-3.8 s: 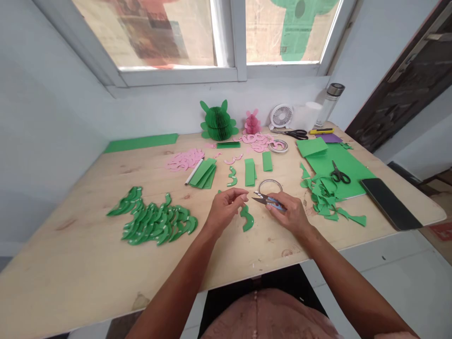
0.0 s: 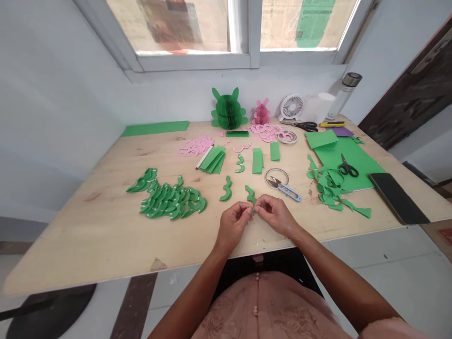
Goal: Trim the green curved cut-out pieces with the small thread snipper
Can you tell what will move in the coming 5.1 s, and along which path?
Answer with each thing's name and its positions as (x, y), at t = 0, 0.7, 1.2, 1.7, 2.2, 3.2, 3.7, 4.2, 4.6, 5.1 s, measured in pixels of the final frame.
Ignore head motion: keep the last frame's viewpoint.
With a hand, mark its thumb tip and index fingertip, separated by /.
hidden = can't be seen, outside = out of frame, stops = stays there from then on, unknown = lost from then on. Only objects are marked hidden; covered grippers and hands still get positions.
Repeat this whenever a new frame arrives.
green curved paper cut-out: (251, 197) (254, 201) (254, 203) (259, 206) (255, 208) (248, 217) (250, 220) stops
left hand: (253, 210)/(253, 213) (249, 202)/(249, 200) (250, 204)/(253, 205) (255, 205)/(253, 202) (254, 201)/(252, 201) (252, 206)/(251, 208) (254, 209)/(253, 211) stops
right hand: (256, 209)/(257, 212) (266, 195)/(267, 198) (266, 194)/(267, 193) (259, 197)/(262, 185) (258, 201)/(261, 188) (257, 205)/(254, 206) stops

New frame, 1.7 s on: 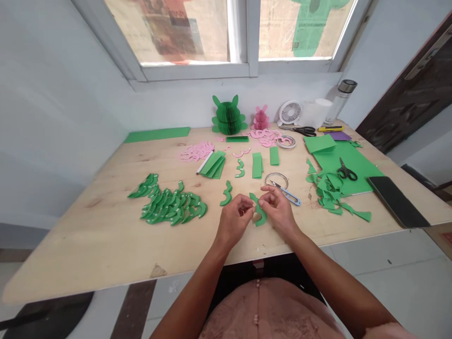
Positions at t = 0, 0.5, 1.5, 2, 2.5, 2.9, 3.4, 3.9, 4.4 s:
green curved paper cut-out: (258, 210) (255, 213) (249, 221) stops
left hand: (255, 209)/(253, 206) (253, 206)/(252, 205) (252, 210)/(251, 212) stops
right hand: (259, 201)/(261, 190) (258, 205)/(261, 193) (256, 210)/(253, 210) (256, 210)/(255, 210) (256, 209)/(256, 210) (256, 210)/(256, 210) (256, 210)/(256, 211) (258, 211)/(255, 213) (261, 211)/(258, 208)

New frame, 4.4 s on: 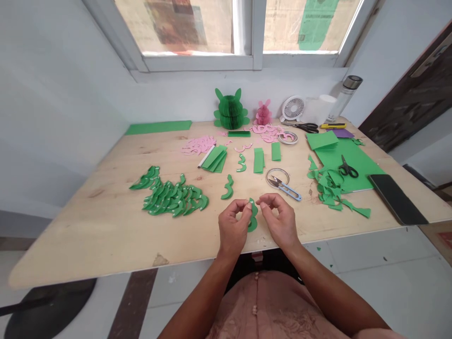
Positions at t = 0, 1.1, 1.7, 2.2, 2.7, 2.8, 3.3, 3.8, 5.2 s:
green curved paper cut-out: (253, 215) (255, 216) (256, 207) (254, 207) (255, 207) (255, 207) (258, 206) (255, 205) (251, 204)
left hand: (252, 206)/(252, 208) (256, 206)/(256, 208) (257, 211)/(250, 199) (257, 214)/(258, 206) (258, 214)/(263, 206) (258, 214)/(262, 206) (259, 213)/(257, 203) (255, 208)/(253, 210) (250, 206)/(247, 207)
right hand: (262, 205)/(259, 202) (260, 205)/(259, 207) (263, 201)/(262, 206) (258, 203)/(258, 207) (258, 204)/(258, 208) (258, 204)/(258, 208) (261, 202)/(260, 206) (266, 196)/(264, 200) (280, 182)/(278, 184)

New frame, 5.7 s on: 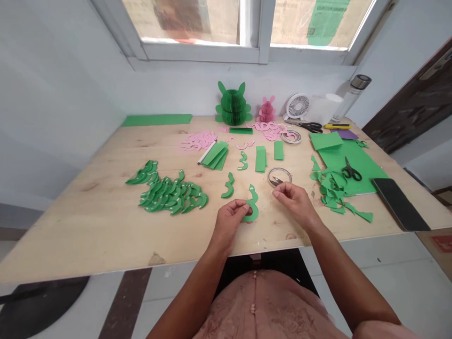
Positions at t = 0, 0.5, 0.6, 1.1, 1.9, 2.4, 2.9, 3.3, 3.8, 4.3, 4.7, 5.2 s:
left hand: (251, 206)/(249, 207) (253, 208)/(252, 208) (254, 208)/(252, 209) (254, 208)/(254, 209) (253, 208)/(253, 210) (254, 208)/(253, 210) (260, 217)/(258, 217) (258, 215)/(257, 216) (257, 216)/(256, 219) (254, 212)/(254, 215) stops
right hand: (274, 193)/(276, 196) (258, 210)/(258, 214) (258, 210)/(258, 214) (259, 209)/(258, 213) (262, 207)/(261, 211) (259, 211)/(259, 213) (260, 209)/(269, 216) (261, 210)/(263, 214) (263, 209)/(265, 213) (286, 183)/(283, 184) (282, 181)/(278, 181) (280, 181)/(278, 183)

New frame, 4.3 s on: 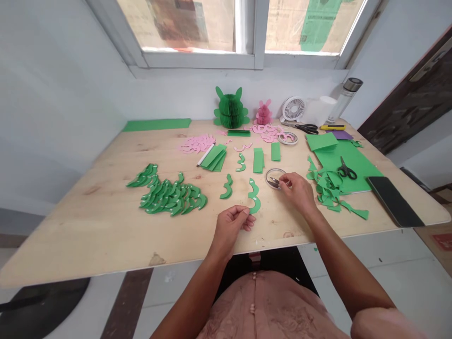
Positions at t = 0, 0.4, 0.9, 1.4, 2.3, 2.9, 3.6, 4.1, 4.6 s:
right hand: (283, 182)/(280, 183) (279, 181)/(275, 181) (277, 180)/(275, 183) (278, 180)/(275, 183) (252, 211)/(254, 215) (250, 210)/(251, 213) (251, 210)/(250, 213) (251, 211)/(252, 215) (254, 214)/(253, 217)

